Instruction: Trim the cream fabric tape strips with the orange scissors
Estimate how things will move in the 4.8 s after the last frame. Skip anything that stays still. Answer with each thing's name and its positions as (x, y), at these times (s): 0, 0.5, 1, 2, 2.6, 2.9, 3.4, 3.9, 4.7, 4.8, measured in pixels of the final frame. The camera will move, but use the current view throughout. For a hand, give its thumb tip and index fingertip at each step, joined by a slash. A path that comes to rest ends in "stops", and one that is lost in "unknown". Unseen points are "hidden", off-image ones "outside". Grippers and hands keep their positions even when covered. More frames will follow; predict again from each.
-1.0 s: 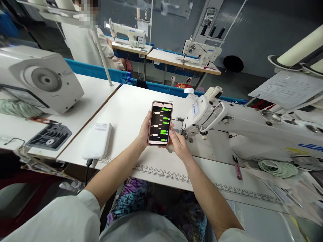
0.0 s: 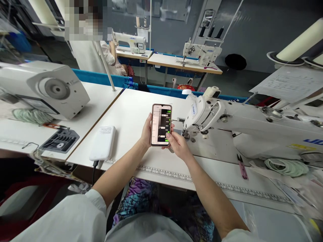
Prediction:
smartphone in pink case: (161, 125) (160, 124) (159, 124) (160, 125) (155, 121) (157, 122) (159, 123) (159, 127) (152, 139) (152, 139)
left hand: (152, 114)/(173, 119) (149, 113)/(170, 116) (149, 112)/(169, 117) (150, 113)/(170, 117) (144, 112)/(162, 113) (146, 112)/(164, 114) (149, 112)/(168, 115) (150, 116)/(168, 120) (144, 127)/(160, 131) (144, 127)/(160, 130)
right hand: (166, 134)/(164, 139) (170, 132)/(166, 139) (163, 139)/(163, 138) (169, 132)/(167, 141) (166, 146)/(156, 140) (163, 146)/(153, 139) (171, 141)/(165, 133) (174, 137)/(171, 125) (168, 143)/(161, 132) (168, 143)/(162, 131)

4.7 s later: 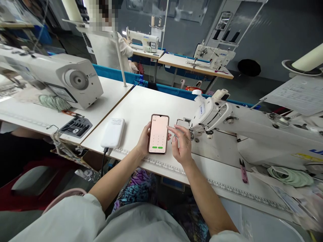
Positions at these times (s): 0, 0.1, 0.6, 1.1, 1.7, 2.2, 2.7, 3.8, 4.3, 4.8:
left hand: (152, 122)/(167, 127) (152, 122)/(166, 127) (152, 122)/(166, 126) (154, 123)/(166, 126) (155, 124)/(166, 127) (154, 123)/(167, 127) (145, 120)/(162, 123) (148, 120)/(162, 124) (150, 121)/(162, 123) (150, 122)/(164, 126)
right hand: (174, 138)/(169, 127) (174, 138)/(169, 126) (174, 138)/(169, 128) (172, 139)/(169, 127) (173, 136)/(171, 123) (173, 138)/(170, 126) (166, 147)/(158, 142) (169, 144)/(161, 137) (172, 140)/(164, 132) (171, 141)/(164, 133)

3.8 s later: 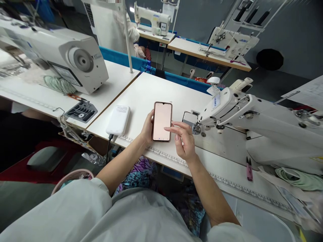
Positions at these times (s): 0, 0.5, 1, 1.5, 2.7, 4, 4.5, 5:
right hand: (177, 135)/(168, 128) (179, 132)/(172, 123) (179, 132)/(172, 123) (179, 132)/(173, 123) (181, 129)/(175, 119) (175, 132)/(166, 124) (183, 128)/(174, 122) (174, 127)/(171, 134)

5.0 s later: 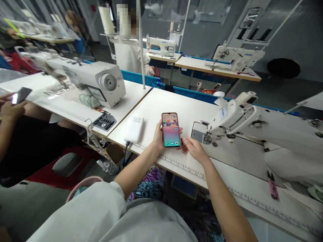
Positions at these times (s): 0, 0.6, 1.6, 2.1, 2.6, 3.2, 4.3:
smartphone in pink case: (171, 130) (133, 123) (95, 124) (128, 137) (165, 151) (166, 150) (140, 103)
white power bank: (134, 129) hidden (122, 123) (111, 112) (112, 113) stops
left hand: (159, 119)/(175, 123) (124, 111)/(141, 115) (89, 111)/(106, 116) unknown
right hand: (181, 135)/(178, 142) (186, 151)/(179, 150) (116, 136)/(120, 123) (107, 125)/(112, 118) (176, 175)/(166, 169) (167, 163)/(164, 166) (154, 153)/(154, 149)

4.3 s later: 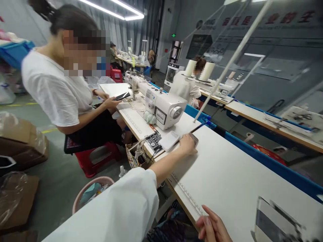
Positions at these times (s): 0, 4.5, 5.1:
right hand: (206, 217)/(201, 206) outside outside

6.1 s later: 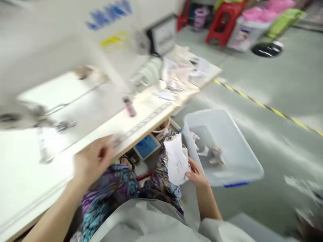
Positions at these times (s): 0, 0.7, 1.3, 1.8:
cream fabric bundle with white paper tag: (176, 159) outside outside outside
right hand: (188, 176)/(178, 159) outside outside outside

